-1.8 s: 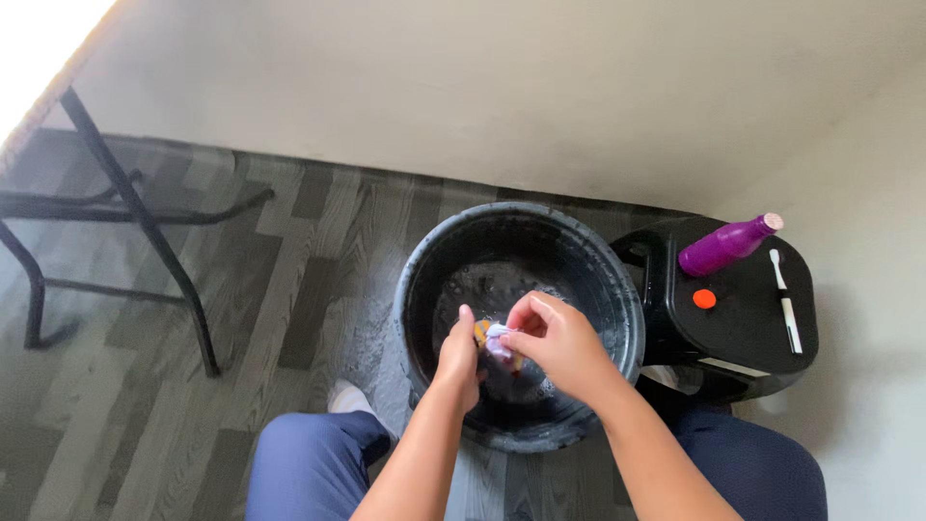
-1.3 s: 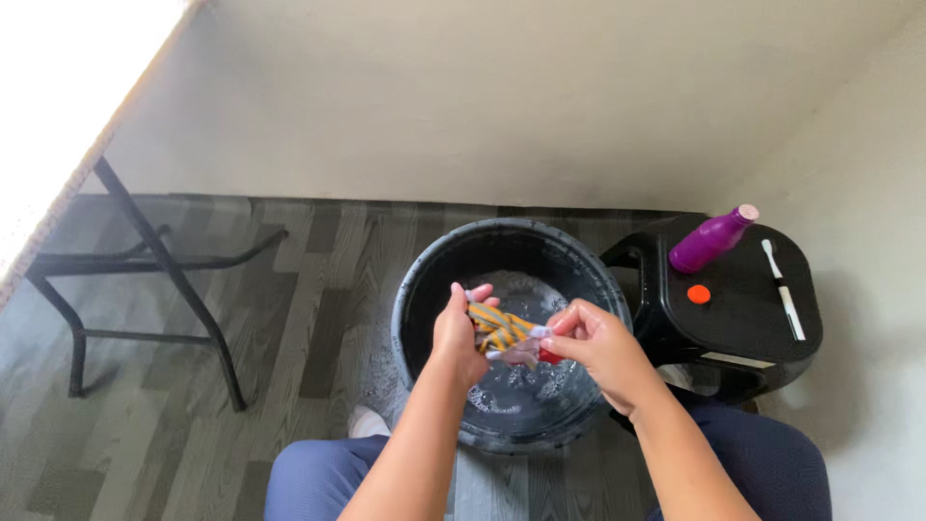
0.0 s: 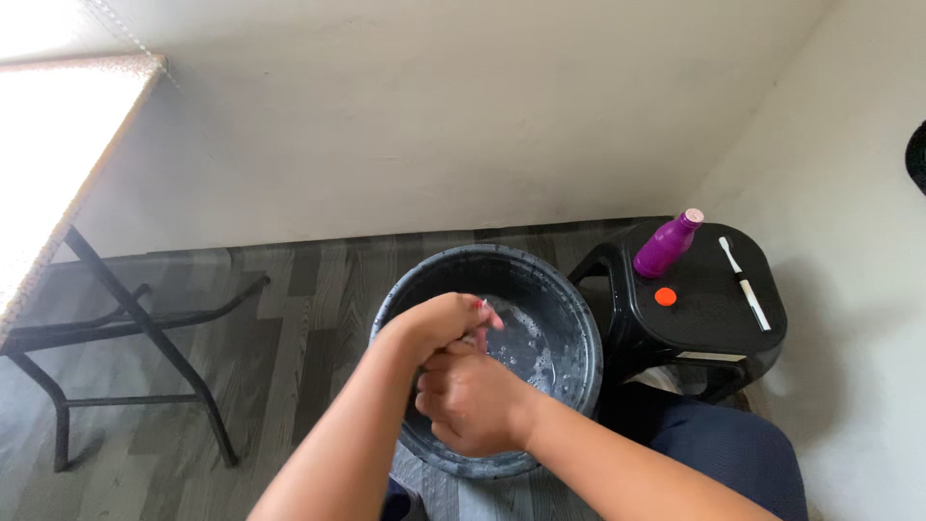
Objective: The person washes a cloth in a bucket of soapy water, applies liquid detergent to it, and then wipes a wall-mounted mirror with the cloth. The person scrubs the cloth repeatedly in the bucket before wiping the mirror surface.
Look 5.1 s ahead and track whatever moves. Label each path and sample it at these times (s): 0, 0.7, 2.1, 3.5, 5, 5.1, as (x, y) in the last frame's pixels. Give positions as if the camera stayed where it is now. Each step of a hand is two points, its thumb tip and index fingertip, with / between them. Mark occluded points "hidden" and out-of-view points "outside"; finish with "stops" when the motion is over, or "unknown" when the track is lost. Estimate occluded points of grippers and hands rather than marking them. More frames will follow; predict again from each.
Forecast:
multicolored round cleaning cloth: (466, 339) (480, 327) (462, 337) (455, 323) (570, 341) (517, 330)
left hand: (484, 310)/(491, 329) (501, 349)/(520, 309) (480, 315)/(485, 305) (414, 288)/(438, 288) (488, 258)/(532, 275) (478, 250)/(531, 268)
right hand: (441, 417)/(444, 413) (489, 296)/(460, 318) (417, 390)/(420, 384) (501, 339)/(496, 317) (529, 290)/(528, 271) (521, 290)/(513, 282)

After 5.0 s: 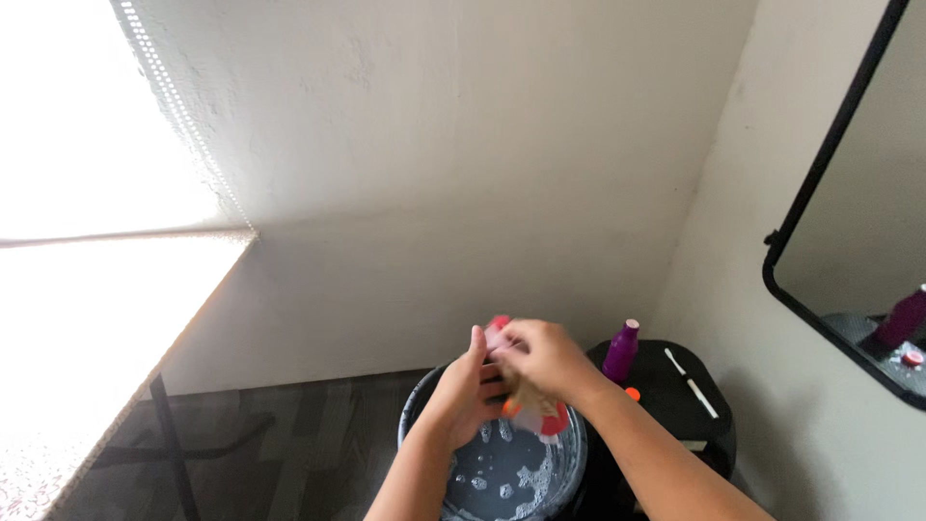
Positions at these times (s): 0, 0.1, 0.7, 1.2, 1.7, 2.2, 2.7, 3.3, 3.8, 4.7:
multicolored round cleaning cloth: (524, 382) (493, 376) (500, 356) (592, 339) (872, 163) outside outside outside hidden outside
left hand: (474, 337)/(502, 348) (468, 332)/(499, 342) (468, 346)/(452, 337) (589, 338)/(536, 295) (903, 232)/(767, 168) outside outside unknown
right hand: (496, 351)/(496, 342) (491, 351)/(488, 349) (528, 342)/(518, 343) (617, 331)/(609, 328) outside outside unknown

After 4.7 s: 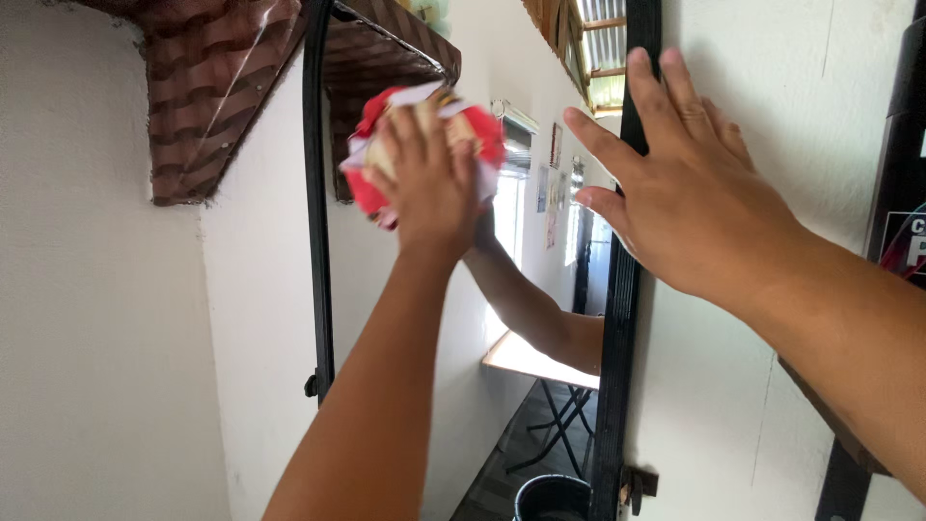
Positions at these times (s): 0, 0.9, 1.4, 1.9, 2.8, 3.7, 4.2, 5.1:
multicolored round cleaning cloth: (420, 156) (546, 221) (397, 171) (395, 197) (403, 119) (558, 222) (484, 131) (479, 207)
left hand: (461, 140)/(428, 102) (626, 274)/(610, 189) (440, 159)/(410, 110) (434, 190)/(427, 158) (449, 108)/(426, 54) (623, 264)/(608, 200) (532, 144)/(517, 73) (532, 238)/(521, 166)
right hand: (584, 196)/(570, 119) (553, 262)/(516, 200) (601, 221)/(563, 146) (579, 203)/(580, 111) (585, 182)/(595, 97) (590, 186)/(593, 96) (579, 196)/(586, 102) (590, 187)/(595, 93)

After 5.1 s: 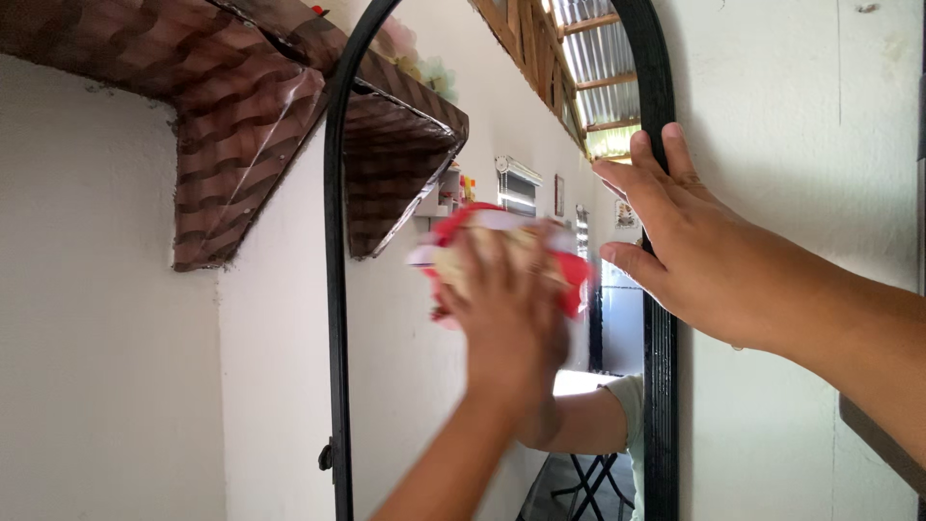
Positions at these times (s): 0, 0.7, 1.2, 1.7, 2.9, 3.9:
multicolored round cleaning cloth: (499, 266) (503, 162) (547, 227) (537, 105) (563, 102) (508, 7)
left hand: (551, 294)/(539, 228) (561, 157)/(547, 99) (603, 262)/(609, 187) (606, 107)/(607, 36) (629, 118)/(636, 38) outside
right hand: (608, 250)/(607, 164) (609, 256)/(608, 167) (621, 266)/(615, 174) (615, 254)/(621, 153) (631, 217)/(633, 130) (584, 127)/(595, 54)

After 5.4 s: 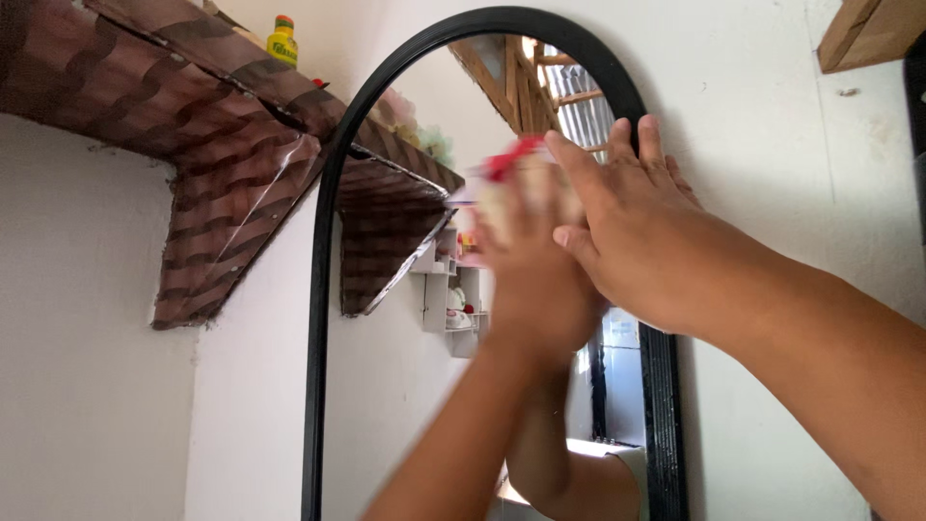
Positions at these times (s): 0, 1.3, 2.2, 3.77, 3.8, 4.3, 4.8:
multicolored round cleaning cloth: (527, 200) (453, 347) (498, 367) (458, 405) (440, 403) (403, 420) (622, 501)
left hand: (604, 248)/(591, 175) (509, 374)/(469, 307) (568, 414)/(545, 344) (501, 444)/(488, 383) (483, 435)/(469, 375) (437, 419)/(415, 372) outside/(690, 488)
right hand: (566, 232)/(561, 134) (662, 338)/(541, 257) (672, 387)/(584, 285) (686, 383)/(562, 284) (683, 382)/(556, 284) (678, 364)/(569, 282) (655, 394)/(599, 301)

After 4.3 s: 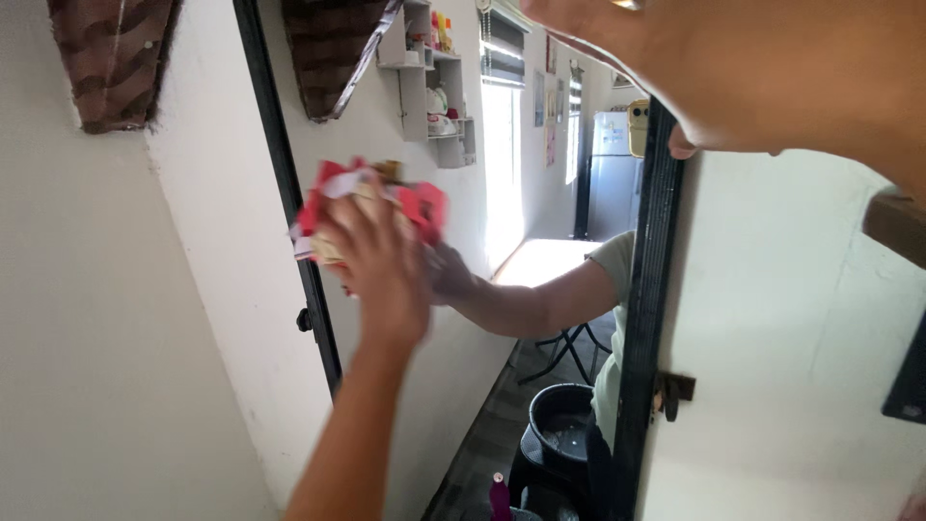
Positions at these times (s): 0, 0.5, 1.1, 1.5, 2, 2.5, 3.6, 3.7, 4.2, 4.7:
multicolored round cleaning cloth: (368, 224) (609, 279) (541, 306) (410, 306) (378, 311) (529, 405) (486, 382) (542, 403) (479, 368) (552, 412)
left hand: (405, 221)/(374, 172) (684, 334)/(687, 258) (609, 357)/(600, 293) (456, 329)/(427, 276) (410, 315)/(370, 276) (565, 437)/(535, 377) (514, 405)/(481, 354) (587, 451)/(550, 381) (503, 410)/(460, 336) (613, 463)/(583, 395)
right hand: (695, 122)/(564, 16) (663, 159)/(605, 36) (604, 342)/(599, 276) (606, 355)/(623, 286) (599, 350)/(608, 285) (604, 352)/(606, 290) (605, 352)/(609, 291) (605, 352)/(608, 290) (606, 353)/(610, 291) (590, 359)/(601, 296)

